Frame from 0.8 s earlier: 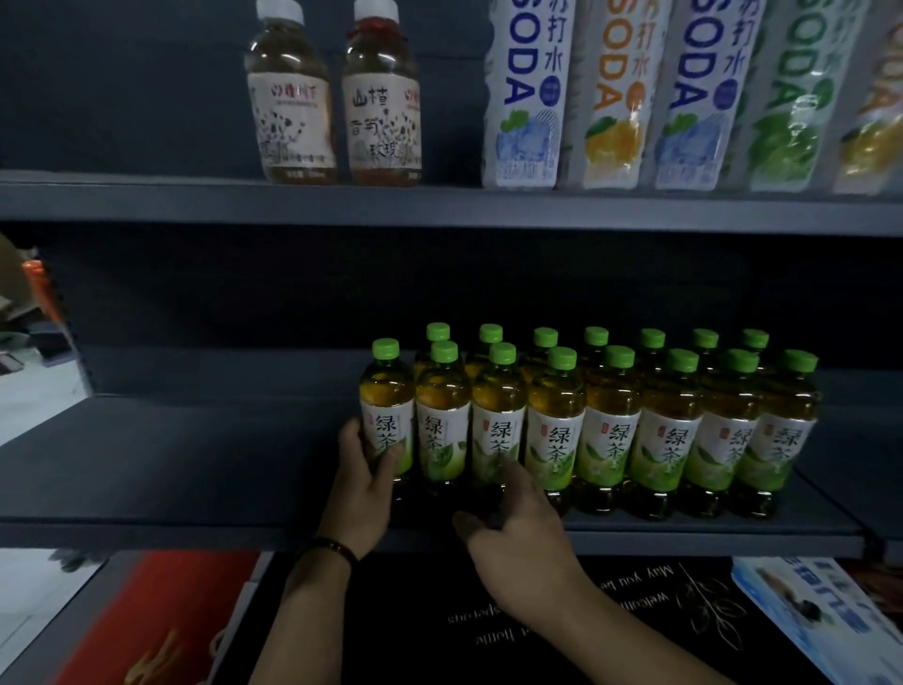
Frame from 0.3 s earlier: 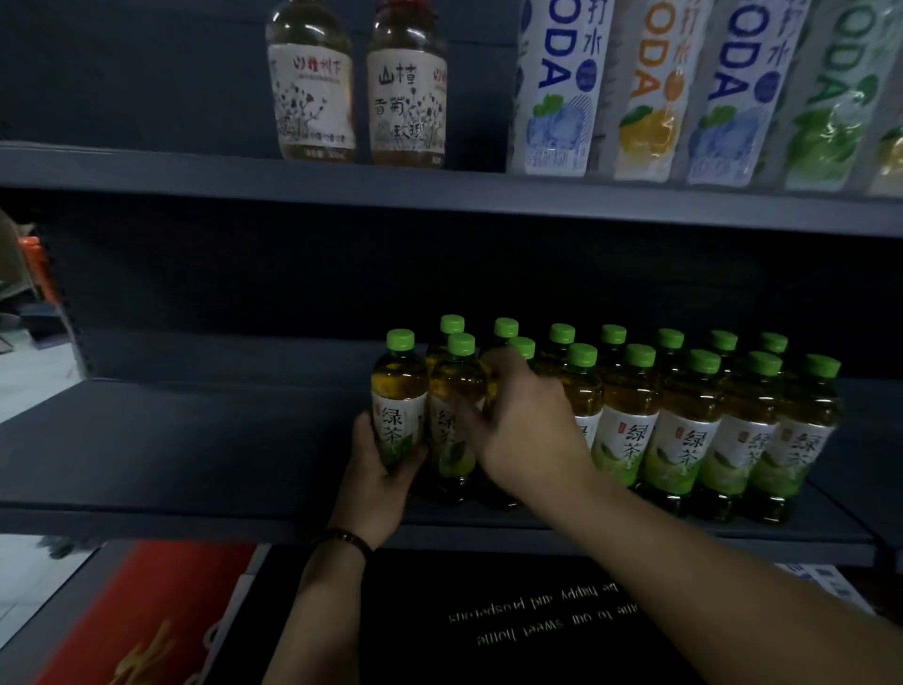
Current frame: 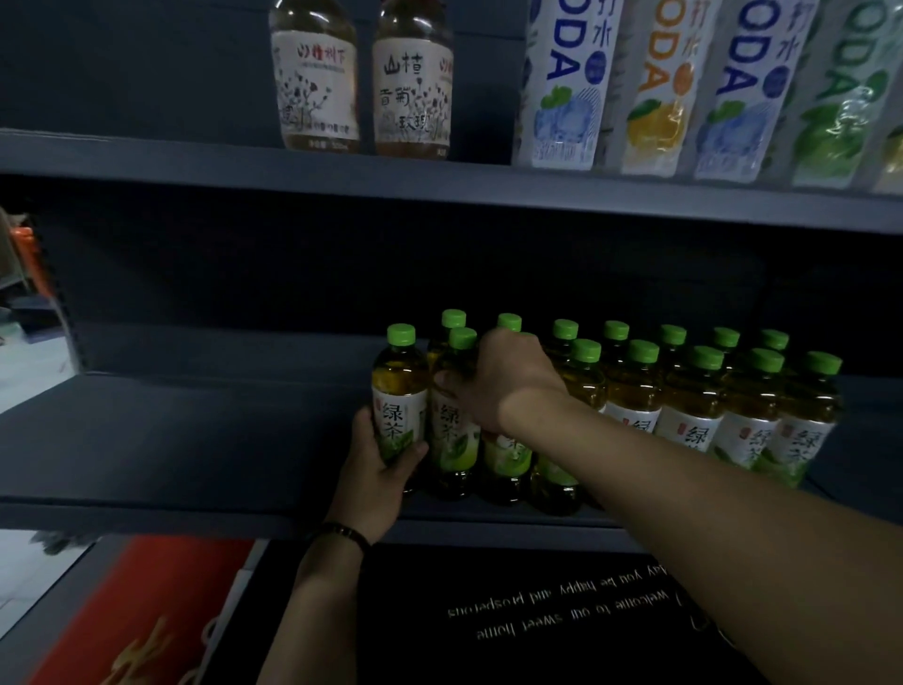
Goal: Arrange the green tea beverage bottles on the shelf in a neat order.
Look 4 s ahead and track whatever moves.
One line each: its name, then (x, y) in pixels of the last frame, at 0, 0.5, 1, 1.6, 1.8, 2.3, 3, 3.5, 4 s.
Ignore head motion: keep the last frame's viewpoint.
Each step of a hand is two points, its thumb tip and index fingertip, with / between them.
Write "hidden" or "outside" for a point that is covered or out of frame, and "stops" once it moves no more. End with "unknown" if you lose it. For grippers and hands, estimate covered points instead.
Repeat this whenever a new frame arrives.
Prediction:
left hand: (419, 443)/(396, 408) (444, 454)/(373, 393) (477, 477)/(370, 397) (618, 530)/(615, 507) (629, 525)/(609, 466) (621, 519)/(612, 470) (642, 520)/(643, 495) (725, 533)/(712, 475) (774, 540)/(764, 501)
right hand: (439, 373)/(475, 388) (469, 348)/(499, 355) (512, 370)/(505, 319) (574, 390)/(579, 324) (573, 397)/(575, 325) (584, 392)/(579, 320) (637, 363)/(622, 325) (710, 389)/(683, 330) (788, 450)/(779, 447)

